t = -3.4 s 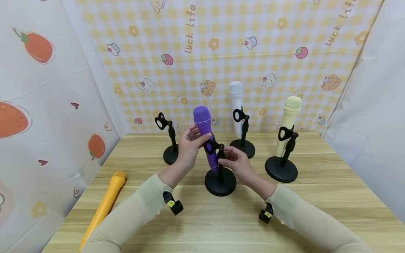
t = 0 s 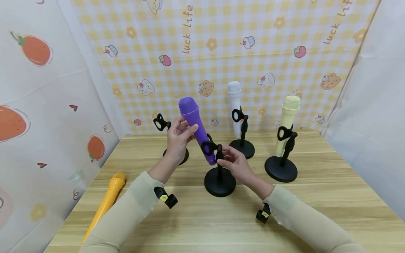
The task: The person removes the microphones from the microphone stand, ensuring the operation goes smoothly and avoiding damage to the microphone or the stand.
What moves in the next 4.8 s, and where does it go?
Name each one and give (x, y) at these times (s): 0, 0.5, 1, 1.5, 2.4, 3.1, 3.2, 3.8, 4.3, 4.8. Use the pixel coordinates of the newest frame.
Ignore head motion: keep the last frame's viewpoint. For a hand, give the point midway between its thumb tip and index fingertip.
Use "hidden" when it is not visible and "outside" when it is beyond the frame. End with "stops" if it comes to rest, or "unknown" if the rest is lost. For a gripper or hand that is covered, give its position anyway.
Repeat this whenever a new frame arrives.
purple microphone: (199, 131) (197, 131) (196, 131) (196, 131) (194, 132) (184, 135) (184, 136) (181, 141) (180, 146) (180, 152)
left hand: (192, 120) (190, 120) (189, 121) (188, 122) (184, 122) (174, 124) (174, 124) (172, 125) (170, 127) (170, 132)

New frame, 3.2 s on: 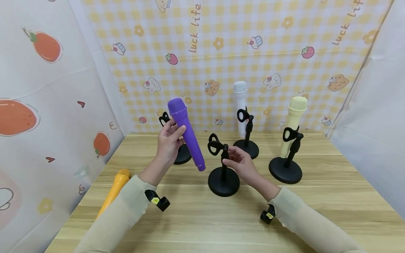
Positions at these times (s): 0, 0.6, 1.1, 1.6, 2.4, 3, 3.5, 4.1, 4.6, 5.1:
purple microphone: (189, 135) (186, 140) (185, 145) (185, 150) (180, 162) (175, 169) (169, 175) (161, 184) (154, 188) (150, 195)
black microphone stand: (224, 171) (224, 171) (224, 171) (224, 172) (225, 170) (224, 164) (221, 158) (217, 150) (215, 145) (213, 140)
left hand: (180, 123) (177, 123) (176, 126) (175, 131) (173, 142) (169, 148) (163, 153) (156, 162) (151, 167) (150, 173)
right hand: (221, 157) (222, 157) (222, 157) (222, 156) (222, 155) (221, 148) (218, 142) (215, 133) (212, 127) (210, 123)

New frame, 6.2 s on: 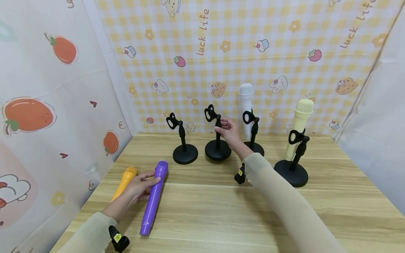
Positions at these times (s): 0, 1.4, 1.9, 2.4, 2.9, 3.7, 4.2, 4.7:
left hand: (154, 177) (154, 181) (154, 181) (154, 181) (153, 181) (152, 180) (149, 176) (151, 168)
right hand: (214, 123) (214, 123) (216, 124) (216, 124) (216, 124) (217, 125) (220, 126) (227, 130)

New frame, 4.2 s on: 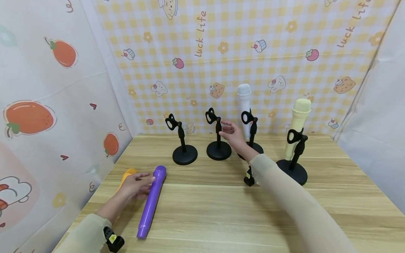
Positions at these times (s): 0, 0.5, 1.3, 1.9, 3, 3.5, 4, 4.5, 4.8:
black microphone stand: (252, 140) (252, 140) (252, 140) (252, 140) (252, 140) (246, 139) stops
left hand: (148, 177) (151, 169) (179, 161) (202, 150) (231, 126) (237, 115) (239, 106) (242, 103) (243, 102)
right hand: (219, 127) (226, 130) (239, 131) (250, 131) (256, 128) (255, 127) (253, 126) stops

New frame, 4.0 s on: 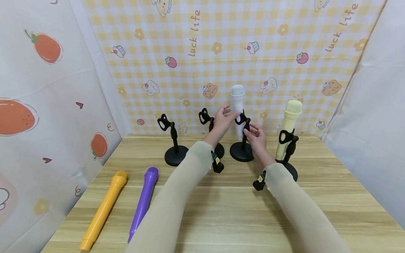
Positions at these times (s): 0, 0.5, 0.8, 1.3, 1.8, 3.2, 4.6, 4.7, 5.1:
white microphone: (238, 110) (239, 111) (238, 111) (238, 111) (238, 111) (234, 116) (226, 130) (226, 131) (225, 135)
black microphone stand: (244, 141) (244, 141) (244, 140) (244, 141) (242, 141) (240, 148) (232, 163) (232, 164) (232, 168)
left hand: (233, 107) (236, 103) (236, 103) (235, 103) (235, 103) (231, 107) (223, 122) (222, 123) (221, 127)
right hand: (245, 127) (244, 126) (245, 125) (244, 126) (244, 126) (242, 132) (235, 149) (235, 150) (234, 154)

